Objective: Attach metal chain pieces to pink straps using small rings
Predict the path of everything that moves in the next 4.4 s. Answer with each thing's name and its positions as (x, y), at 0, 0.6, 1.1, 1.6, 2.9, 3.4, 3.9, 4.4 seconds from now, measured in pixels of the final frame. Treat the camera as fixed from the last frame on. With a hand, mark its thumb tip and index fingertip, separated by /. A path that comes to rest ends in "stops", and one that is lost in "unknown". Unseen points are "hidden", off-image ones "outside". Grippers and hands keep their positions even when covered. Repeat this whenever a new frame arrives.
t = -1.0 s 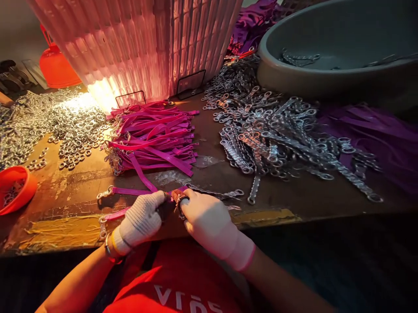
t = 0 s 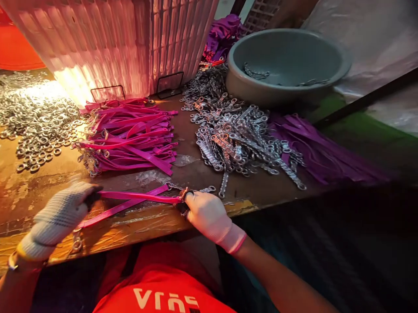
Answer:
pink strap with clasp: (137, 197) (105, 210) stops
pink strap with clasp: hidden hidden hidden hidden hidden hidden (126, 161) (116, 179)
metal chain piece: hidden hidden (164, 193) (162, 196) (167, 204) (170, 213) (180, 210) (178, 210)
handful of small metal rings: hidden (149, 202) (147, 205) (138, 222) (142, 226) hidden hidden hidden
left hand: (98, 198)/(103, 196) (152, 188)/(155, 183) (157, 192)/(159, 184) (151, 198)/(156, 201) (156, 200)/(155, 216) (160, 203)/(157, 221) (132, 144)/(135, 145) (133, 186)/(137, 183)
right hand: (185, 204)/(184, 198) (240, 190)/(226, 189) (156, 195)/(151, 186) (156, 199)/(156, 187) (176, 210)/(152, 193) (170, 220)/(168, 223) (179, 210)/(174, 215) (180, 216)/(168, 208)

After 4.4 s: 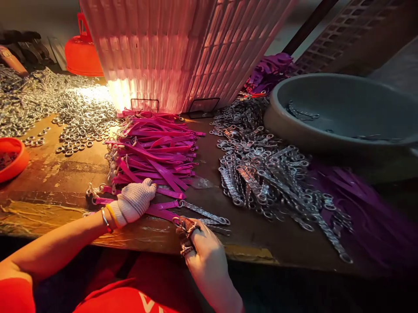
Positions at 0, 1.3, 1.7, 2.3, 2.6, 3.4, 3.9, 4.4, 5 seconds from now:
pink strap with clasp: (134, 178) (142, 182) (147, 181) (157, 178) (144, 189) (141, 184) (146, 187) (140, 210) hidden
metal chain piece: (185, 228) (192, 231) (177, 235) (195, 228) (187, 226) (176, 225) (176, 231) (190, 226) (204, 215)
handful of small metal rings: hidden hidden hidden hidden (154, 237) hidden hidden hidden (152, 214)
left hand: (148, 190)/(152, 188) (137, 203)/(147, 201) unknown
right hand: (186, 234)/(176, 222) (191, 238)/(182, 229) (183, 246)/(174, 243) (198, 242)/(185, 221) (193, 240)/(179, 225) (183, 239)/(176, 235) (181, 238)/(179, 243) (187, 235)/(189, 235) (223, 176)/(226, 174)

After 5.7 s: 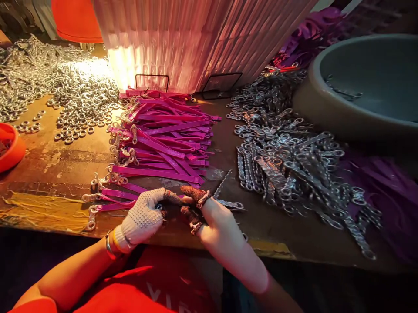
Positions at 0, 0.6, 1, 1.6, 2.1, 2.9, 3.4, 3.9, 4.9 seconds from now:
pink strap with clasp: hidden hidden (161, 174) (152, 171) (141, 185) (137, 187) (138, 187) (138, 188) (134, 191)
metal chain piece: (193, 204) (191, 230) (195, 230) (210, 205) (195, 208) (204, 208) (200, 208) (203, 213) hidden
metal chain piece: (221, 185) (221, 184) (221, 184) (221, 184) (221, 184) (221, 184) (221, 184) (221, 184) (199, 207)
handful of small metal rings: (160, 209) hidden hidden hidden hidden hidden hidden hidden (169, 222)
left hand: (180, 209)/(182, 204) (189, 222)/(187, 212) (196, 214)/(198, 211) (192, 186)/(194, 187) (185, 206)/(183, 215) (184, 213)/(193, 215) (187, 209)/(187, 211) unknown
right hand: (191, 210)/(179, 188) (197, 242)/(196, 242) (194, 233)/(184, 237) (214, 218)/(199, 198) (203, 213)/(196, 218) (209, 218)/(198, 205) (208, 217)/(203, 212) (210, 215)/(208, 211) (207, 220)/(187, 197)

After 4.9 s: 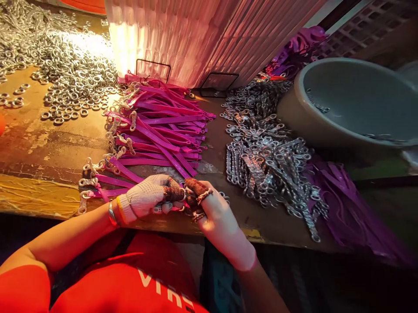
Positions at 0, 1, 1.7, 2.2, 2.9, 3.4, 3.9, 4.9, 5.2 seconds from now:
pink strap with clasp: hidden (155, 137) (146, 157) (145, 161) (155, 181) hidden hidden hidden hidden
metal chain piece: (193, 193) (210, 188) (197, 201) (191, 203) (209, 202) (214, 196) hidden hidden hidden
metal chain piece: hidden hidden hidden hidden hidden (272, 170) (203, 187) (217, 192) (219, 192)
handful of small metal rings: (163, 206) hidden hidden hidden hidden (169, 192) hidden hidden hidden
left hand: (190, 192)/(181, 202) (175, 147)/(175, 146) (191, 187)/(179, 199) (179, 198)/(174, 208) (118, 166)/(122, 170) (183, 178)/(187, 178) (187, 182)/(180, 190) (184, 183)/(187, 185) unknown
right hand: (198, 206)/(182, 184) (206, 200)/(192, 184) (196, 209)/(184, 197) (193, 209)/(181, 195) (198, 204)/(191, 194) (269, 170)/(267, 171) (202, 186)/(195, 171) (210, 196)/(202, 188) (217, 192)/(209, 183)

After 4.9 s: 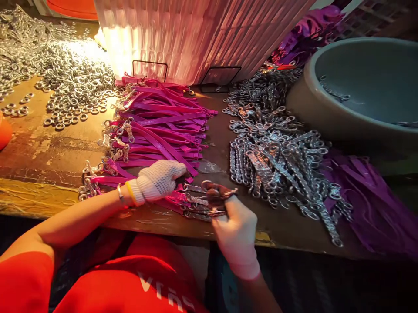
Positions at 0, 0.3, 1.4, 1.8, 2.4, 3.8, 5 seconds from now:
pink strap with clasp: (157, 148) (155, 151) (148, 164) (149, 168) (156, 183) hidden hidden
metal chain piece: (216, 193) (218, 194) (190, 196) (187, 202) (206, 199) hidden hidden
metal chain piece: hidden hidden hidden hidden hidden (194, 205) (207, 191)
handful of small metal rings: hidden hidden hidden hidden hidden (163, 217) (158, 194)
right hand: (207, 198)/(200, 190) (215, 193)/(208, 184) (191, 208)/(179, 192) (192, 217)/(182, 214) (209, 198)/(204, 191) (189, 208)/(190, 191) (203, 184)/(202, 179)

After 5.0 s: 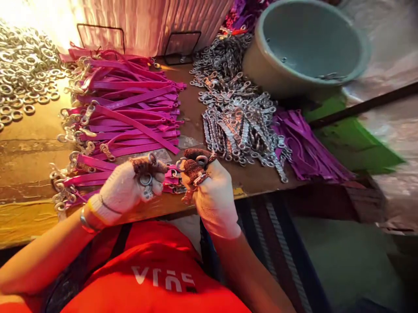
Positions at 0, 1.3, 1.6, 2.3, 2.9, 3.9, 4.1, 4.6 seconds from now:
pink strap with clasp: hidden (137, 142) (134, 144) (125, 148) (133, 147) (138, 166) (147, 169) (147, 169)
metal chain piece: (193, 167) (203, 165) (201, 166) (170, 178) (169, 175) (188, 180) (199, 175) (199, 175)
small metal ring: (153, 159) hidden hidden (150, 134) stops
left hand: (160, 160)/(168, 168) (172, 153)/(172, 153) unknown
right hand: (188, 161)/(186, 156) (199, 168)/(190, 158) (203, 171)/(191, 157) (174, 188)/(166, 187) (176, 183)/(167, 181) (189, 180)/(190, 178) (216, 137)/(215, 137) (226, 123)/(221, 126)

